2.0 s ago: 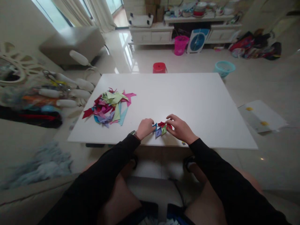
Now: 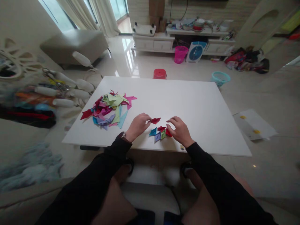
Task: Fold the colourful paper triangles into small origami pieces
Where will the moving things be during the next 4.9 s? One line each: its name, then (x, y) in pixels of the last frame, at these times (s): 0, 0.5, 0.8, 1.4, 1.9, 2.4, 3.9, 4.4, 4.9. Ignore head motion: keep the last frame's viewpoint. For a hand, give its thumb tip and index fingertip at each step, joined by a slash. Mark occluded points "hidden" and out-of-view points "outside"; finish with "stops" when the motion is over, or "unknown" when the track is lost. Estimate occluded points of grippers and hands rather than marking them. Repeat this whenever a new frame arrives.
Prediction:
dark red origami piece: (155, 121) (164, 130) (165, 126) (164, 126) (164, 125) (168, 132) (166, 139) stops
left hand: (149, 122)/(152, 122) (161, 131)/(163, 132) (162, 127)/(161, 124) (165, 129)/(163, 124) (165, 128)/(163, 124) (154, 128)/(153, 127) (134, 117)/(132, 115) unknown
right hand: (168, 125)/(166, 125) (166, 130)/(166, 132) (169, 125)/(169, 128) (166, 125)/(167, 127) (166, 126)/(166, 127) (170, 132)/(171, 134) (169, 135)/(169, 136) stops

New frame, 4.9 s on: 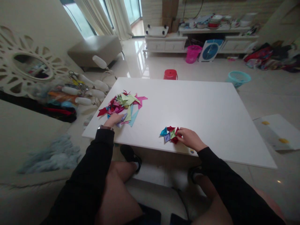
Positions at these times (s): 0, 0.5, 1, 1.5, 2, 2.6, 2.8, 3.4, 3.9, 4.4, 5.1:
lavender origami piece: (123, 117) (153, 116) (178, 132) (178, 128) (176, 130) (177, 130) (177, 131) (177, 131) (203, 124) (216, 133) (218, 134)
left hand: (125, 115)/(123, 119) (148, 118)/(151, 117) (174, 133)/(176, 131) (175, 133)/(177, 126) (173, 132)/(176, 126) (174, 133)/(177, 127) (173, 132)/(176, 127) (175, 134)/(176, 126) (171, 126)/(170, 118) (170, 126)/(170, 120) (168, 124)/(168, 122)
right hand: (177, 136)/(178, 138) (180, 129)/(180, 131) (178, 134)/(177, 134) (178, 130)/(176, 130) (177, 132)/(174, 128) (178, 132)/(175, 129) (178, 131)/(176, 130) (178, 130)/(176, 131) (205, 124)/(204, 125) (220, 133)/(220, 133) (222, 134)/(223, 134)

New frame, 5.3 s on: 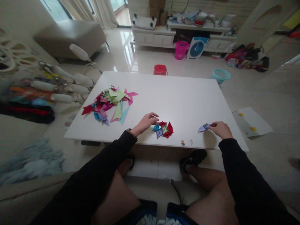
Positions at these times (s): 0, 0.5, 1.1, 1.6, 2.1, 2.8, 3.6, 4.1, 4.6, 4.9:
lavender origami piece: (104, 119) (104, 120) (104, 120) (142, 107) (172, 119) (166, 122) (164, 121) (166, 121) (165, 122) (167, 123)
left hand: (158, 120)/(159, 117) (119, 110)/(118, 107) (104, 121)/(105, 118) (142, 108)/(142, 107) (171, 120)/(170, 120) (166, 123)/(166, 122) (162, 120)/(166, 119) (163, 121)/(166, 120) (162, 121)/(165, 117) (164, 125)/(168, 117)
right hand: (208, 127)/(209, 127) (197, 118)/(198, 115) (183, 115)/(183, 114) (184, 115)/(183, 116) (175, 119)/(173, 110) (170, 122)/(170, 123) (162, 123)/(168, 126) (167, 124)/(169, 124) (171, 120)/(170, 119) (167, 125)/(166, 125)

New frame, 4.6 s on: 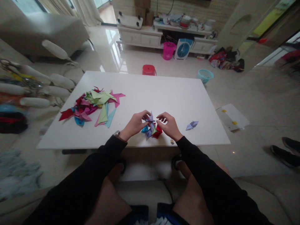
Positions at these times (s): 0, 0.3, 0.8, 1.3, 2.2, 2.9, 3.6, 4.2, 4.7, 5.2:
lavender origami piece: (151, 123) (154, 124) (154, 125) (182, 117) (197, 126) stops
pink origami piece: (84, 115) (84, 115) (84, 115) (84, 115) (84, 115) (84, 115) hidden hidden hidden (153, 115)
left hand: (150, 122)/(151, 117) (151, 126)/(154, 117) (152, 126)/(155, 117) (151, 122)/(154, 114) (148, 120)/(152, 115) (147, 122)/(151, 116) (98, 112)/(94, 111) unknown
right hand: (158, 121)/(157, 120) (154, 126)/(153, 126) (156, 126)/(155, 127) (185, 118)/(184, 118) (201, 126)/(199, 125) (201, 128)/(200, 124) (190, 117)/(189, 112) (188, 118)/(187, 113) (185, 117)/(183, 113) (164, 121)/(160, 115)

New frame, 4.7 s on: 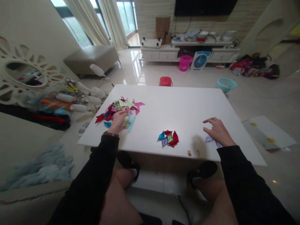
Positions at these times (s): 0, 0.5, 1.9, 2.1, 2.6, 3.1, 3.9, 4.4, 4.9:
pink origami piece: hidden (173, 124) (179, 131) (180, 130) (178, 132) (175, 128) (179, 128) (200, 136) (212, 144)
right hand: (204, 127)/(202, 123) (182, 129)/(178, 123) (180, 129)/(181, 125) (180, 129)/(179, 129) (177, 132)/(177, 131) (176, 129)/(176, 131) (177, 131)/(177, 131) (199, 136)/(199, 137) (218, 145)/(218, 144)

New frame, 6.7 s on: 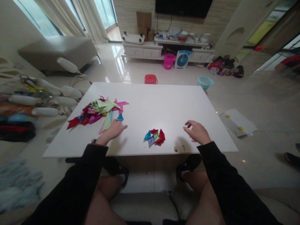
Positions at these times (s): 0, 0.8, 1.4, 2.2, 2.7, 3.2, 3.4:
blue origami piece: (120, 117) (150, 129) (147, 128) stops
magenta origami piece: (93, 118) (93, 118) (93, 118) (127, 123) (154, 127) (159, 129) (160, 128)
left hand: (125, 126)/(123, 125) (150, 134)/(148, 137) (121, 124)/(120, 122) unknown
right hand: (185, 128)/(185, 126) (177, 133)/(177, 133) (169, 134)/(169, 134) (170, 135)/(170, 135) (164, 130)/(164, 130) stops

